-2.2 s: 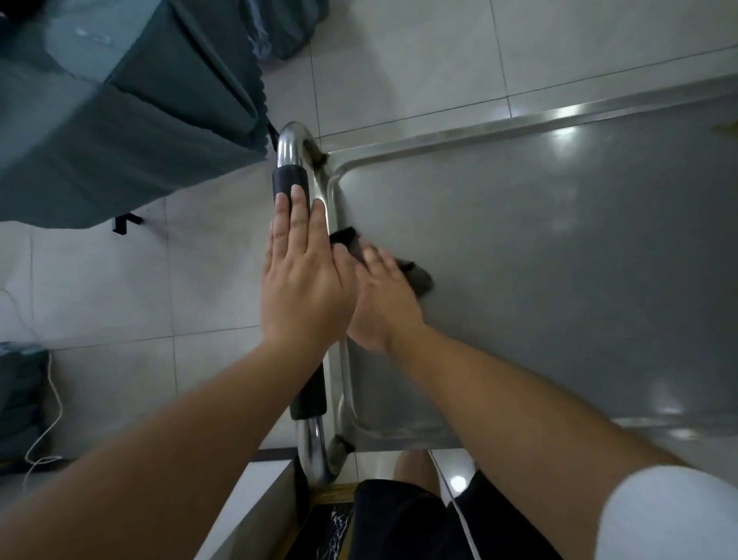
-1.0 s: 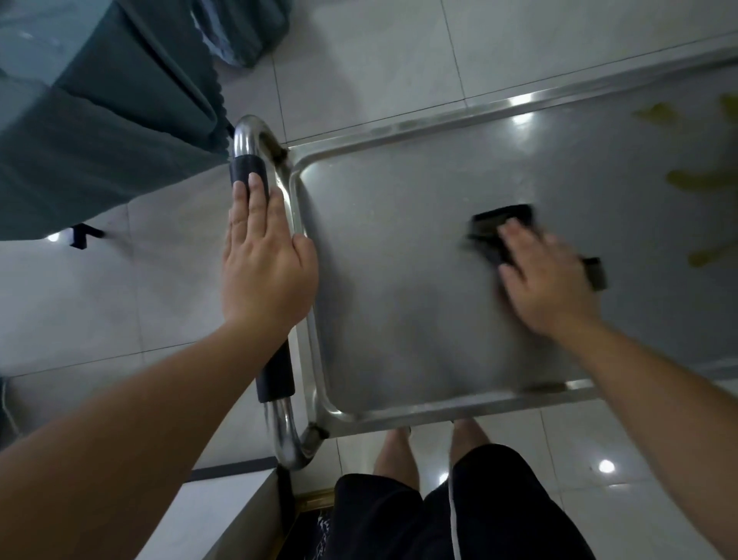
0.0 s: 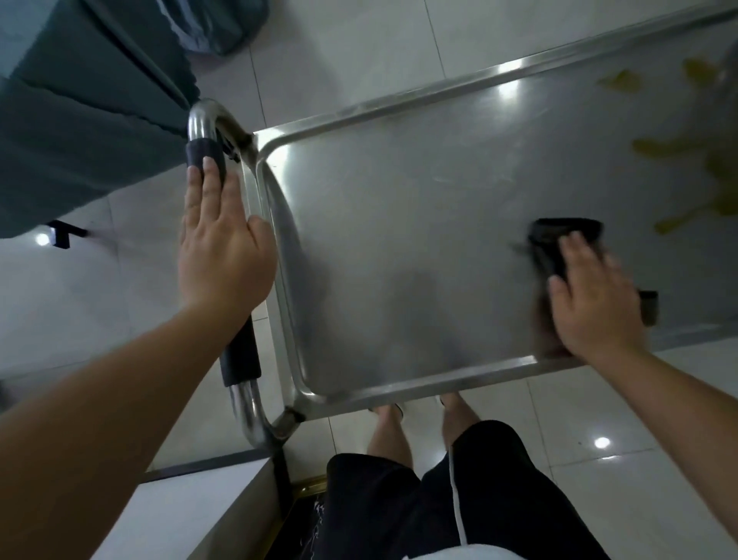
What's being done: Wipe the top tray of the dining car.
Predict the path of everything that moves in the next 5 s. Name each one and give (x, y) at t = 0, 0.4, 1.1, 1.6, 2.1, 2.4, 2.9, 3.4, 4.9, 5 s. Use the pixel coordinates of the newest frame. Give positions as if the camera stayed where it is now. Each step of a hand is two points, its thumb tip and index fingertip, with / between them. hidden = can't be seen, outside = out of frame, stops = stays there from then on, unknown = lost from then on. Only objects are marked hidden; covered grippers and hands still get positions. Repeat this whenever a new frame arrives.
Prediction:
dark cleaning cloth: (582, 266) (378, 353) (571, 312) (593, 306) (620, 293) outside (566, 246) outside (636, 76) (543, 117)
left hand: (250, 210)/(220, 165) (248, 210)/(215, 167) (253, 205)/(225, 159) (429, 249)/(418, 207) (488, 219)/(463, 187) (483, 221)/(458, 187) stops
right hand: (555, 280)/(565, 246) (351, 379)/(356, 335) (551, 338)/(543, 297) (570, 326)/(568, 290) (607, 320)/(596, 280) outside (557, 276)/(542, 237) (699, 159)/(726, 131) (604, 84)/(620, 52) (525, 140)/(518, 107)

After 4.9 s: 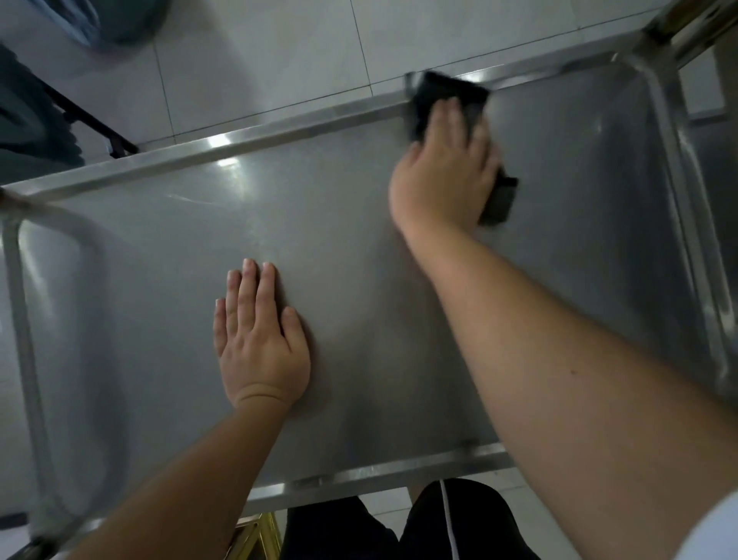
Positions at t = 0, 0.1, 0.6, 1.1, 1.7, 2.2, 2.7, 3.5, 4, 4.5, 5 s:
dark cleaning cloth: (459, 139) (352, 184) (654, 84) (671, 367) (560, 134) (546, 337) (454, 151) (355, 122) (396, 414) (312, 183) (354, 446)
left hand: (283, 310)/(258, 266) (282, 310)/(257, 266) (283, 309)/(256, 265) (284, 313)/(257, 267) (286, 310)/(260, 264) (285, 311)/(259, 267) (284, 311)/(257, 266) (283, 310)/(258, 266) (285, 310)/(261, 266) (277, 312)/(262, 262) (236, 332)/(237, 298)
right hand: (420, 148)/(444, 106) (326, 214)/(325, 168) (620, 106)/(632, 64) (638, 397)/(635, 345) (536, 168)/(529, 119) (546, 373)/(511, 330) (434, 186)/(425, 138) (327, 153)/(318, 106) (407, 456)/(361, 419) (299, 216)/(283, 172) (342, 495)/(318, 454)

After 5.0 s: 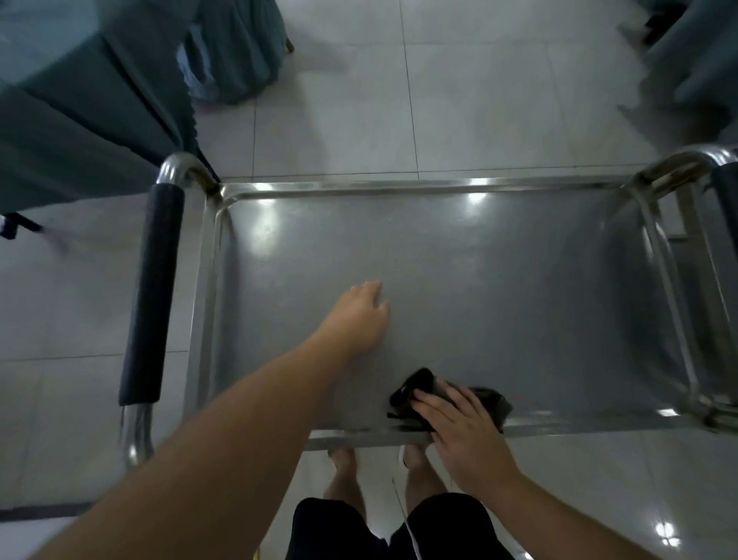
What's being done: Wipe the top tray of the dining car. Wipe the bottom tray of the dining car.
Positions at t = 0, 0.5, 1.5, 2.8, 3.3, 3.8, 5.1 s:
dark cleaning cloth: (444, 402) (404, 457) outside (288, 416) (273, 397) (441, 376) (285, 332)
left hand: (383, 300)/(374, 283) (338, 414)/(339, 385) outside (245, 446)/(221, 433) (234, 416)/(234, 414) (231, 412)/(231, 412) (234, 411)/(231, 421)
right hand: (433, 437)/(412, 408) (412, 458)/(394, 449) outside (289, 426)/(284, 414) (252, 414)/(248, 399) (429, 384)/(440, 364) (265, 338)/(267, 319)

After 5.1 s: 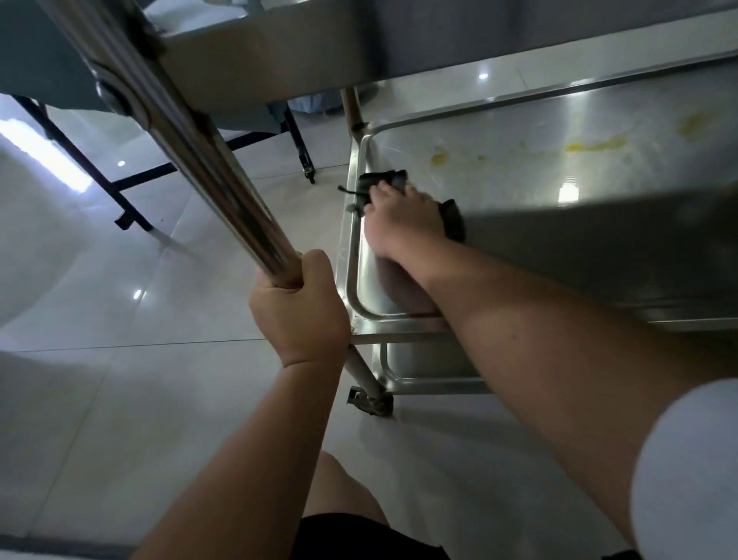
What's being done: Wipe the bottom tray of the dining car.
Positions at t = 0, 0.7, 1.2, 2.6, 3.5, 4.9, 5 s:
dark cleaning cloth: (401, 206) (389, 259) (629, 246) outside (736, 188) outside outside
left hand: (312, 261)/(303, 287) (312, 262)/(305, 285) (304, 258)/(308, 271) (644, 254)/(604, 224) (648, 265)/(602, 226) stops
right hand: (370, 204)/(372, 191) (360, 269)/(352, 247) (602, 252)/(586, 228) outside (709, 194)/(679, 175) outside outside

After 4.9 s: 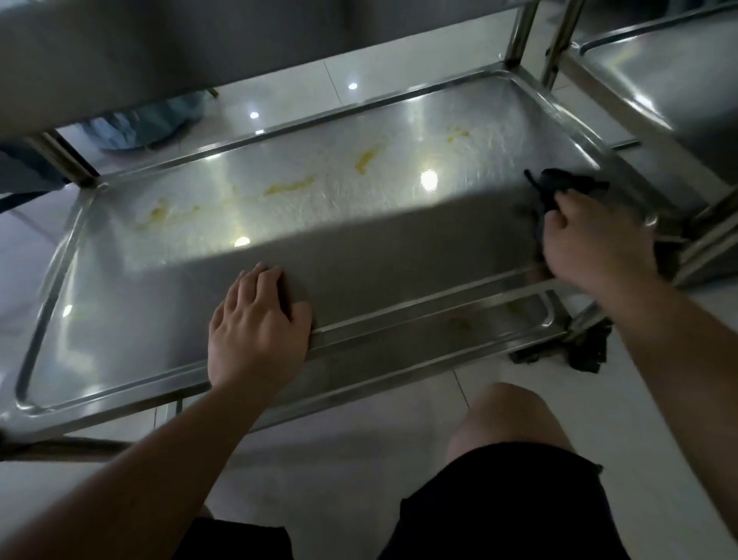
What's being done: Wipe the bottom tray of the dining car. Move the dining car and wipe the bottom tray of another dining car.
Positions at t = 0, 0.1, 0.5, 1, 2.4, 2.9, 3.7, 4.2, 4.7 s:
dark cleaning cloth: (577, 208) (521, 239) (571, 223) (469, 283) (252, 288) (216, 256) (184, 374) outside hidden
left hand: (299, 301)/(278, 270) (300, 301)/(278, 269) (299, 301)/(279, 271) (300, 300)/(278, 268) (93, 385)/(82, 353) (82, 410)/(64, 367) (72, 425)/(54, 383) outside unknown
right hand: (558, 211)/(557, 205) (488, 245)/(486, 239) (543, 218)/(549, 215) (448, 290)/(454, 282) (197, 298)/(228, 267) (173, 263)/(192, 240) (146, 412)/(172, 375) outside unknown

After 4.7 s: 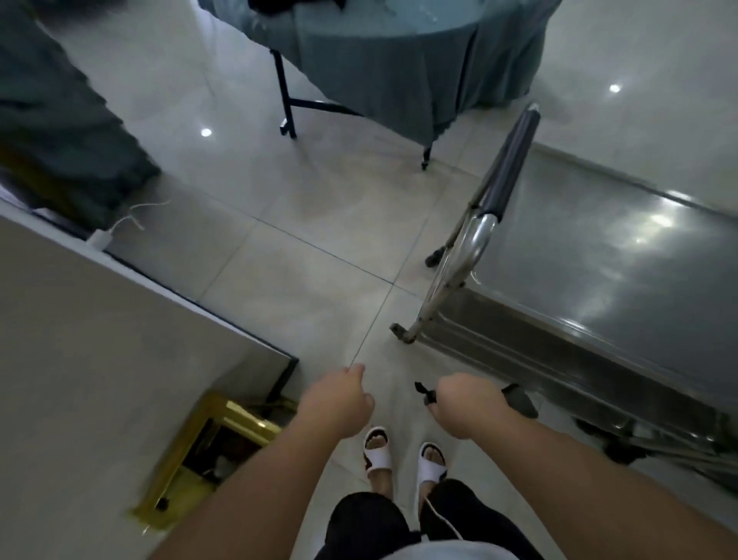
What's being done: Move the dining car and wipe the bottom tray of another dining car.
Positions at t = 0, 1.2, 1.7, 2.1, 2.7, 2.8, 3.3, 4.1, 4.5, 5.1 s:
dark cleaning cloth: (470, 398) (374, 106) (421, 53) outside outside (667, 8) outside outside outside outside
left hand: (368, 391)/(361, 362) (292, 115)/(286, 120) (358, 37)/(354, 50) outside outside outside outside outside outside outside
right hand: (432, 397)/(452, 410) (350, 100)/(365, 113) (402, 43)/(410, 55) outside outside outside/(656, 10) outside outside outside outside

